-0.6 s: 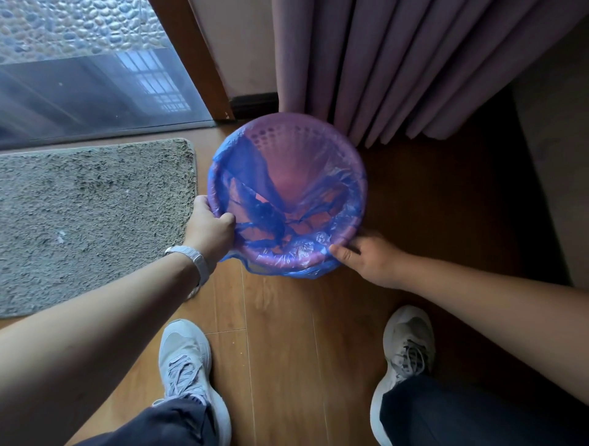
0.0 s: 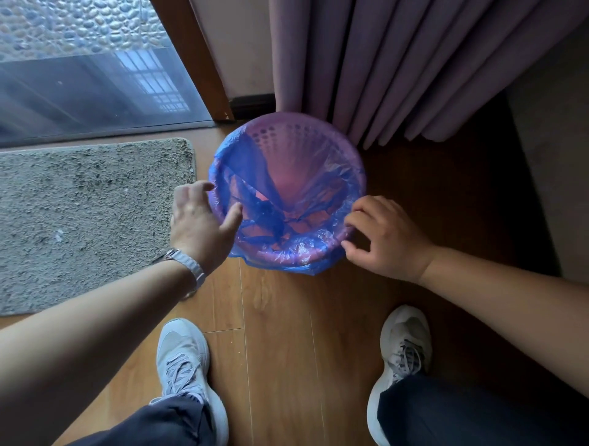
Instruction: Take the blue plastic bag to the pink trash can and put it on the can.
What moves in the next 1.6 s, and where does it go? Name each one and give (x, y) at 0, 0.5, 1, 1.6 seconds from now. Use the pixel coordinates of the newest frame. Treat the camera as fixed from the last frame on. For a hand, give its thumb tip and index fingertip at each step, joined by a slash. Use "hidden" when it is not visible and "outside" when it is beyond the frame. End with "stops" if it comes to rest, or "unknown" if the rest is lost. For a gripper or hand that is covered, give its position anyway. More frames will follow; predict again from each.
left hand: (239, 205)/(214, 191) (304, 264)/(288, 257) (261, 254)/(255, 254) (253, 262)/(264, 245)
right hand: (345, 242)/(353, 228) (321, 253)/(332, 244) (327, 241)/(332, 243) (338, 257)/(332, 247)

